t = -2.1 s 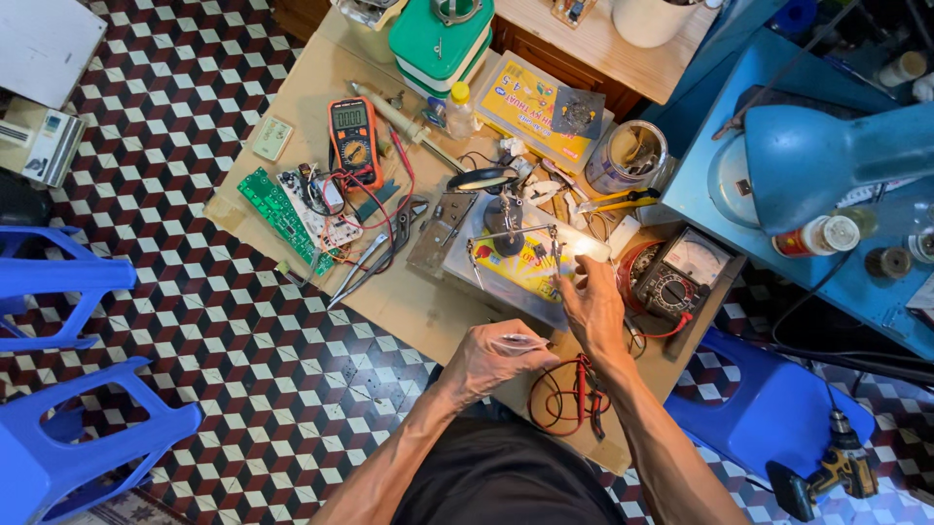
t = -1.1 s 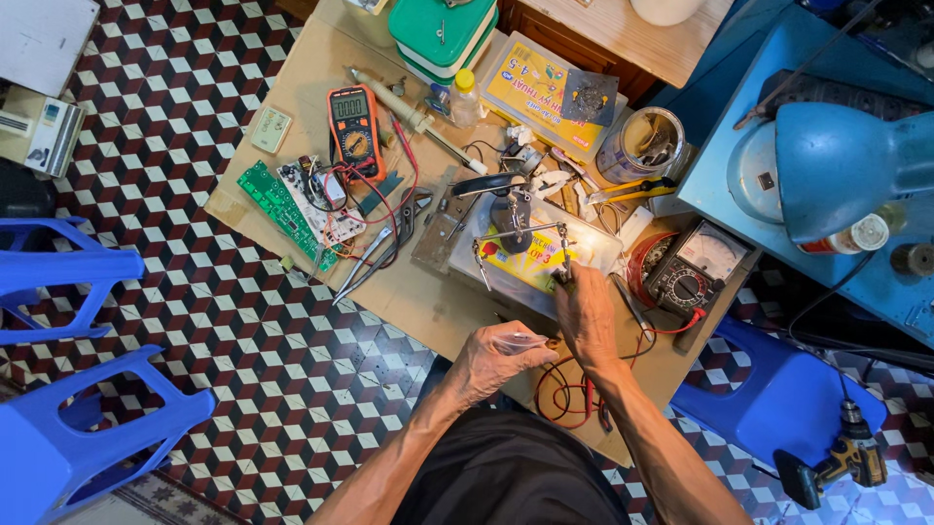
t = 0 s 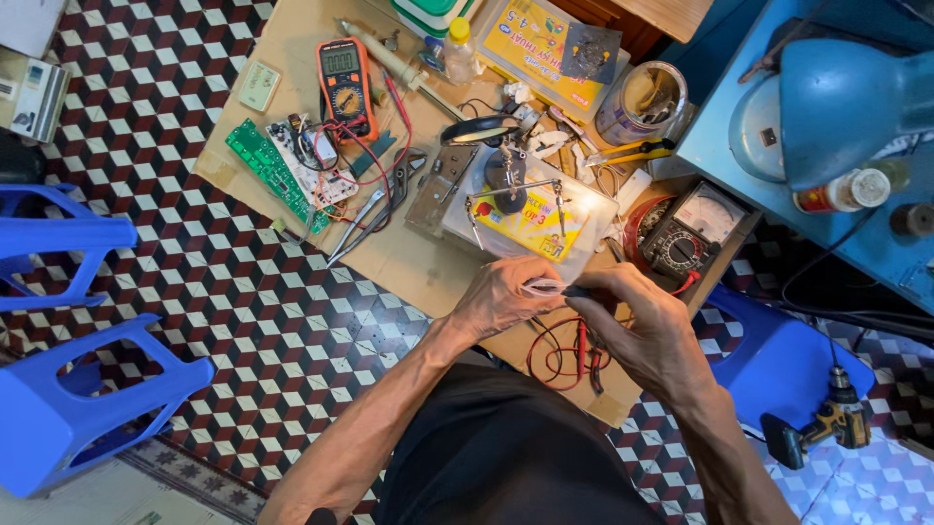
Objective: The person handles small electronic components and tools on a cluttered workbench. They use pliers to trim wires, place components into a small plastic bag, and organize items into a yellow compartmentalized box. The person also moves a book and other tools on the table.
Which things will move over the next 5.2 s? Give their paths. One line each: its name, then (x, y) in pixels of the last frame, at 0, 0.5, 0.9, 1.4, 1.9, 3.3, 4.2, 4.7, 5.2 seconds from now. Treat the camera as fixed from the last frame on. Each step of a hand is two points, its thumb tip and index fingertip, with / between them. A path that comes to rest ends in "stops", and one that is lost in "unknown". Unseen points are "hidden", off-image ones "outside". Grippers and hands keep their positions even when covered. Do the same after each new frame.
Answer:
small clear zip bag of components: (541, 286) (562, 295) (572, 297) (584, 305) (621, 311) (739, 366) (659, 370) (654, 369) (671, 368)
left hand: (565, 301)/(551, 285) (587, 323)/(567, 295) (583, 316)/(570, 289) (612, 336)/(603, 307) (649, 355)/(652, 320) (746, 339)/(747, 341) (673, 341)/(667, 345) (661, 350)/(669, 352) (649, 366)/(649, 368)
right hand: (579, 310)/(586, 288) (591, 318)/(599, 298) (585, 319)/(590, 301) (651, 299)/(644, 278) (644, 324)/(652, 303) (799, 369)/(773, 353) (710, 375)/(696, 365) (706, 370)/(695, 358) (742, 395)/(687, 340)

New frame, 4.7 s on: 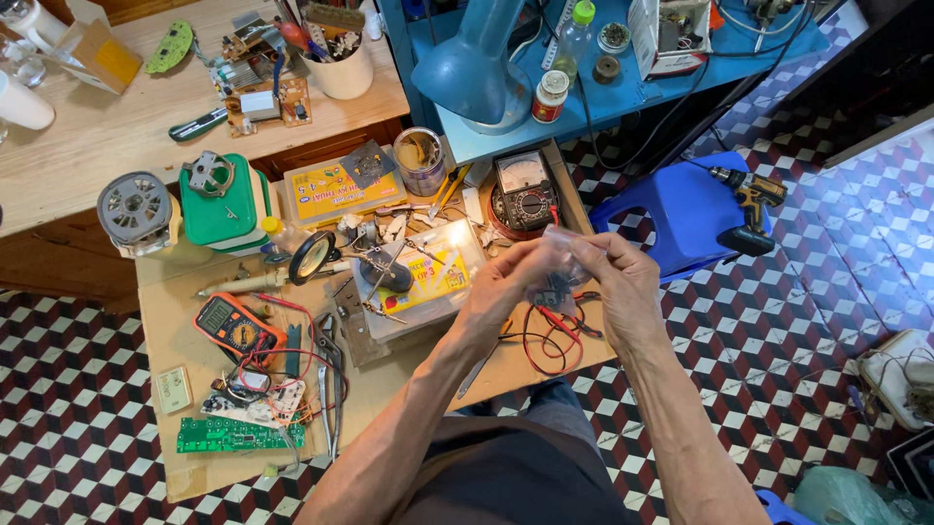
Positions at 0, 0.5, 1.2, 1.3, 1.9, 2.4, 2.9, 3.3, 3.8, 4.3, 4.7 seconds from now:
small clear zip bag of components: (556, 274) (557, 264) (510, 286) (492, 293) (418, 287) (235, 238) (318, 282) (314, 289) (347, 278) (367, 279) (367, 252)
yellow compartment box with clear lid: (343, 188) (343, 188) (343, 188) (343, 188) (343, 188) (343, 188) (343, 188) (343, 188) (349, 193) (367, 201) (328, 181)
square grey metal plate: (366, 163) (366, 163) (366, 163) (366, 163) (366, 163) (366, 163) (359, 163) (374, 203) (388, 240) stops
left hand: (541, 260)/(555, 256) (541, 275)/(551, 276) (492, 293)/(498, 282) (483, 302)/(486, 285) (387, 324)/(368, 289) (216, 236)/(239, 242) (297, 276)/(312, 282) (288, 286)/(312, 295) (323, 261)/(343, 264) (347, 262)/(357, 263) (351, 235)/(360, 234)
right hand: (581, 244)/(572, 244) (616, 237)/(567, 239) (519, 247)/(511, 249) (503, 254)/(496, 266) (459, 258)/(453, 264) (367, 156)/(372, 160) (379, 185)/(362, 146) (392, 217)/(378, 189) (353, 192)/(355, 162) (366, 196)/(380, 172) (329, 176)/(333, 157)

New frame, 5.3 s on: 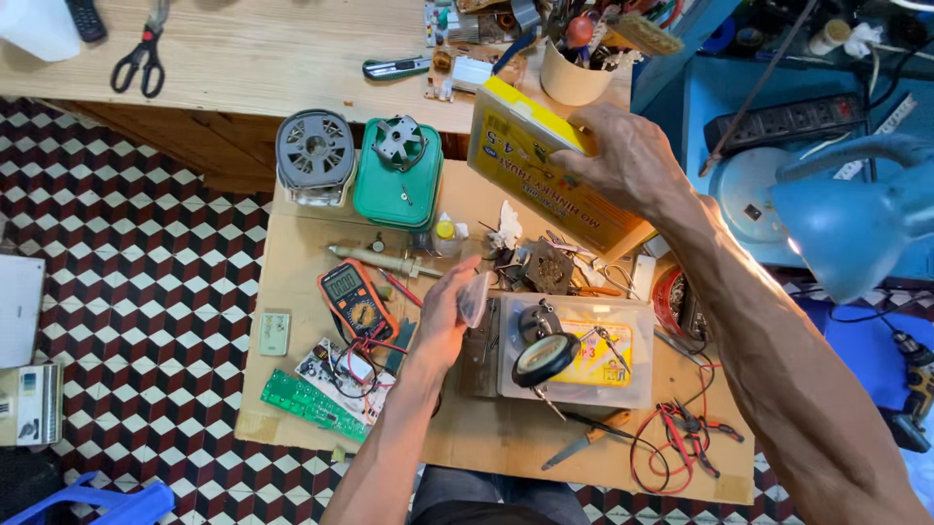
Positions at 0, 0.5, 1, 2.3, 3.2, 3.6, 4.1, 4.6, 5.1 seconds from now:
small clear zip bag of components: (474, 299) (423, 453) (514, 496) (490, 274) (583, 503) (606, 463) (591, 439) (592, 442) (595, 476)
yellow compartment box with clear lid: (562, 172) (800, 427) (656, 435) (635, 387) (608, 363) (619, 356) (614, 342) (622, 345) (620, 355)
left hand: (466, 274)/(475, 259) (408, 433)/(418, 418) (506, 459)/(516, 453) (477, 249)/(469, 253) (567, 449)/(564, 442) (592, 419)/(584, 410) (578, 402)/(573, 392) (583, 405)/(577, 395) (583, 442)/(581, 430)
right hand: (555, 163)/(570, 132) (879, 481)/(897, 438) (694, 470)/(691, 447) (643, 416)/(647, 406) (660, 367)/(653, 374) (688, 344)/(677, 345) (681, 341)/(672, 341) (687, 338)/(673, 343) (693, 347)/(677, 354)

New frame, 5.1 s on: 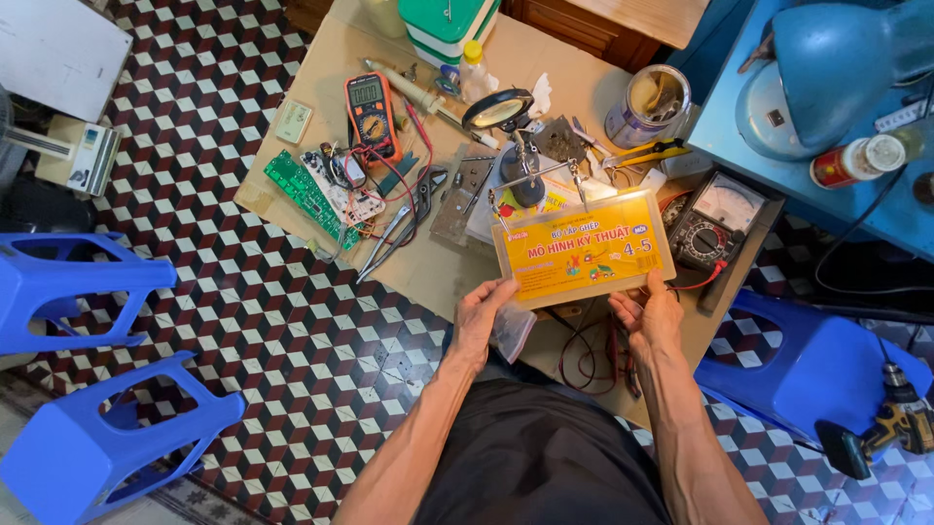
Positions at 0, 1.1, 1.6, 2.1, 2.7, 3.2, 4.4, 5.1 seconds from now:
small clear zip bag of components: (511, 331) (534, 242) (396, 150) (338, 100) (374, 224) (520, 313) (536, 307) (510, 178)
yellow compartment box with clear lid: (582, 249) (569, 274) (574, 244) (608, 275) (563, 235) (566, 246) (587, 251) (567, 232)
helping-hands stand with magnifier: (522, 174) (525, 193) (405, 118) (336, 92) stops
left hand: (512, 291)/(516, 290) (538, 192)/(515, 179) (362, 81)/(363, 110) (312, 54)/(312, 71) (373, 170)/(382, 189) (508, 284)/(517, 294) (524, 268)/(525, 287) (483, 153)/(490, 150)
right hand: (658, 273)/(642, 285) (591, 203)/(595, 191) (621, 217)/(617, 216) (617, 278)/(615, 282) (650, 253)/(650, 257) (639, 302)/(637, 301) (620, 306)/(608, 313) (623, 289)/(614, 283)

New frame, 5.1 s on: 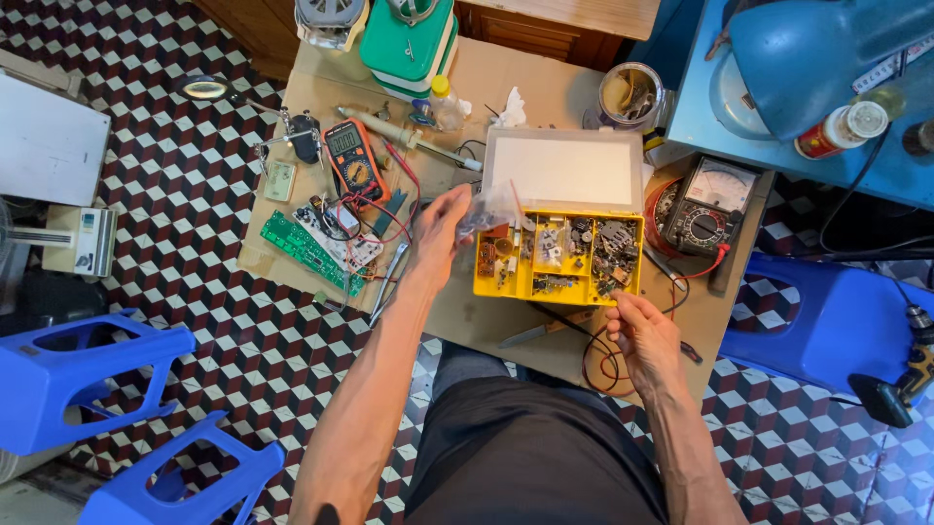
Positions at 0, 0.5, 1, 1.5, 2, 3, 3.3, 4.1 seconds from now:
small clear zip bag of components: (493, 213) (458, 254) (429, 267) (434, 268) (428, 269) (429, 255) (525, 287) (588, 289)
left hand: (462, 196)/(469, 188) (441, 264)/(443, 250) (409, 276)/(413, 268) (416, 273)/(421, 272) (410, 276)/(415, 275) (416, 265)/(426, 262) (508, 295)/(510, 288) (486, 268)/(483, 242)
right hand: (623, 299)/(614, 293) (557, 282)/(557, 278) (557, 254)/(557, 264) (562, 253)/(561, 258) (559, 254)/(560, 260) (546, 272)/(538, 282) (538, 288)/(526, 306) (591, 291)/(584, 303)

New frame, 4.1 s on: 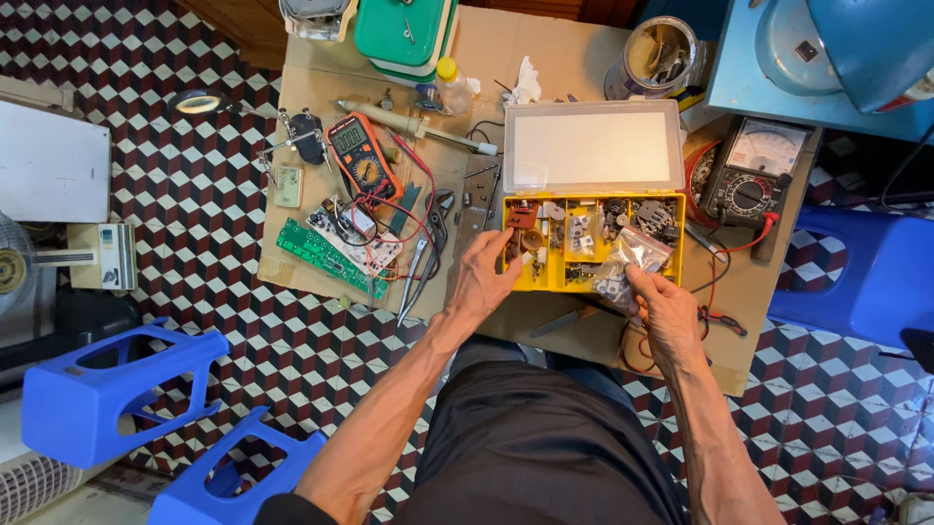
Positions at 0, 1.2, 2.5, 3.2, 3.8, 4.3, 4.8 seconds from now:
small clear zip bag of components: (629, 268) (666, 287) (673, 294) (700, 302) (622, 274) (543, 256) (537, 245)
small brown and white circuit board: (512, 248) (669, 224) stops
small round tan ring: (531, 239) hidden (574, 250) (653, 263) (666, 263) stops
left hand: (516, 259)/(509, 231) (577, 249)/(584, 216) (569, 249)/(573, 244) (651, 259)/(645, 252) (536, 265)/(523, 241) (507, 256)/(509, 245) (545, 264)/(511, 226)
right hand: (633, 271)/(626, 284) (681, 296)/(667, 309) (684, 301)/(671, 310) (707, 311)/(697, 324) (627, 280)/(624, 298) (539, 263)/(544, 268) (586, 263)/(580, 253)

